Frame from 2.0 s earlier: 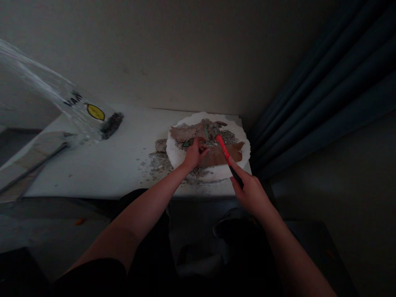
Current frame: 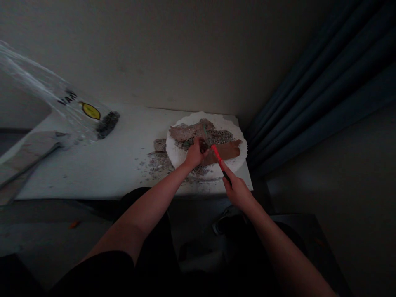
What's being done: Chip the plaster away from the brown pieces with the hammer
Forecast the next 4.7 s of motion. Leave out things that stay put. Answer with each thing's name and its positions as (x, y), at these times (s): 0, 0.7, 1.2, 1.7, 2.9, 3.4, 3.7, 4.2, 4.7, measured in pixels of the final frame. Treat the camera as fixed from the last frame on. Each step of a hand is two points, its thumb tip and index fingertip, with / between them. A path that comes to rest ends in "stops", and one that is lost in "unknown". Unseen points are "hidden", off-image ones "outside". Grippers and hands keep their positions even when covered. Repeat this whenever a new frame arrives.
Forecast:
hammer with red and black handle: (220, 161) (220, 160) (224, 159) (221, 160) (219, 163) (233, 163) (232, 163) stops
thin plaster-coated metal piece: hidden hidden hidden hidden hidden hidden hidden (172, 151) (214, 147)
left hand: (207, 151)/(205, 142) (208, 151)/(205, 142) (212, 167)/(209, 146) (211, 168)/(207, 149) (203, 156)/(199, 139) unknown
right hand: (225, 179)/(223, 159) (225, 180)/(223, 160) (228, 181)/(227, 161) (226, 180)/(224, 161) (223, 181)/(221, 163) (234, 177)/(233, 161) stops

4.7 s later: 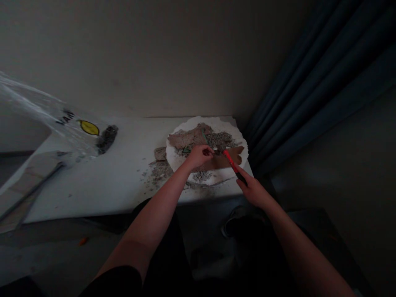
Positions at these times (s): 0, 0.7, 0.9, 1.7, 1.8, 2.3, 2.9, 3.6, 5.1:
left hand: (212, 157)/(214, 155) (206, 157)/(209, 158) (205, 154)/(209, 155) (211, 153)/(210, 152) (211, 153)/(211, 151) (210, 153)/(211, 151) (210, 154)/(207, 146) stops

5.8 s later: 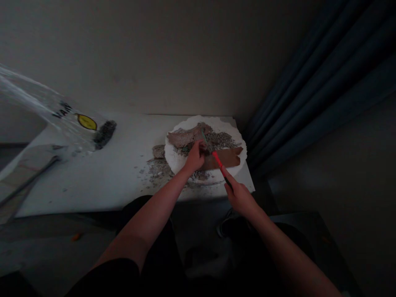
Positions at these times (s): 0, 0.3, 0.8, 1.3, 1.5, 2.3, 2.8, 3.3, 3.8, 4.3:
hammer with red and black handle: (221, 167) (222, 167) (218, 165) (221, 169) (222, 169) (224, 169) (223, 168) (235, 163) stops
thin plaster-coated metal piece: hidden hidden hidden hidden hidden hidden (185, 155) (213, 150) stops
left hand: (202, 155)/(205, 142) (201, 155)/(204, 143) (193, 148)/(195, 137) (160, 160)/(158, 160) (169, 181)/(169, 180) (171, 182)/(173, 181) (183, 159)/(183, 159) (209, 152)/(210, 152) stops
right hand: (226, 186)/(223, 167) (225, 187)/(223, 167) (223, 185)/(219, 167) (227, 187)/(224, 169) (227, 186)/(224, 168) (228, 185)/(225, 167) (228, 185)/(224, 168) (239, 182)/(238, 164) stops

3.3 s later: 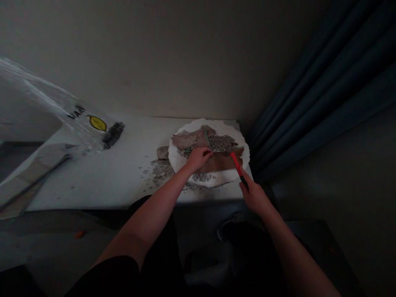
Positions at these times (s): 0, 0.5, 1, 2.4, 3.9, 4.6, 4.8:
hammer with red and black handle: (238, 166) (237, 166) (237, 166) (226, 165) (222, 170) stops
left hand: (212, 154)/(213, 154) (214, 154)/(212, 156) (214, 154)/(213, 157) (213, 157)/(212, 158) (171, 184)/(169, 181) (173, 179)/(172, 178) (167, 163)/(166, 160)
right hand: (241, 184)/(240, 167) (241, 184)/(240, 167) (241, 185)/(240, 167) (231, 184)/(230, 166) (225, 187)/(223, 169) stops

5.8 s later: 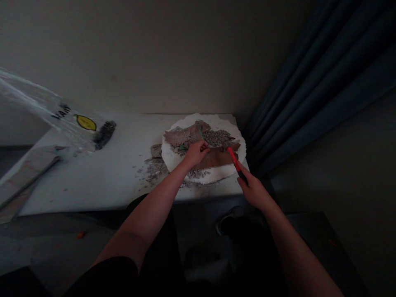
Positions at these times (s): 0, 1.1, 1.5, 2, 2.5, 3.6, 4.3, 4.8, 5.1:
hammer with red and black handle: (236, 163) (235, 163) (233, 156) (225, 160) (224, 157) (222, 161) (235, 166) stops
left hand: (209, 151)/(209, 149) (210, 151)/(209, 150) (209, 151)/(209, 145) (209, 153)/(207, 142) (209, 153)/(207, 142) (201, 150)/(203, 137) (153, 178)/(152, 177) stops
right hand: (238, 180)/(237, 161) (239, 179)/(236, 160) (237, 178)/(236, 157) (230, 179)/(229, 158) (227, 180)/(226, 159) (227, 182)/(225, 162) (238, 182)/(236, 164) stops

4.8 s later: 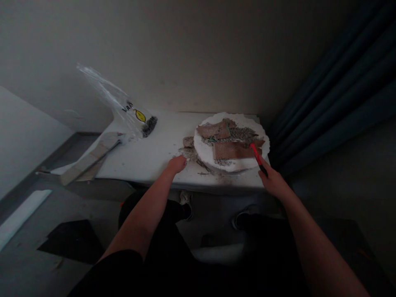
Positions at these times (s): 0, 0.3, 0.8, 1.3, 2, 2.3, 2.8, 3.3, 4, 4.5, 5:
hammer with red and black handle: (258, 158) (257, 156) (257, 156) (258, 154) (258, 153) (258, 153) (258, 148) (254, 149) (251, 151) (254, 147) (252, 152)
thin plaster-coated metal piece: hidden hidden (207, 144) (238, 141) (239, 141) (238, 141) (239, 142) (239, 141) stops
left hand: (184, 164)/(185, 164) (185, 162)/(184, 163) (202, 146)/(201, 145) (235, 143)/(235, 144) stops
right hand: (259, 172)/(260, 156) (259, 171)/(259, 156) (259, 171)/(259, 156) (262, 171)/(260, 154) (263, 171)/(260, 154) (263, 170)/(261, 154) (261, 166)/(261, 148) (257, 167)/(257, 149) stops

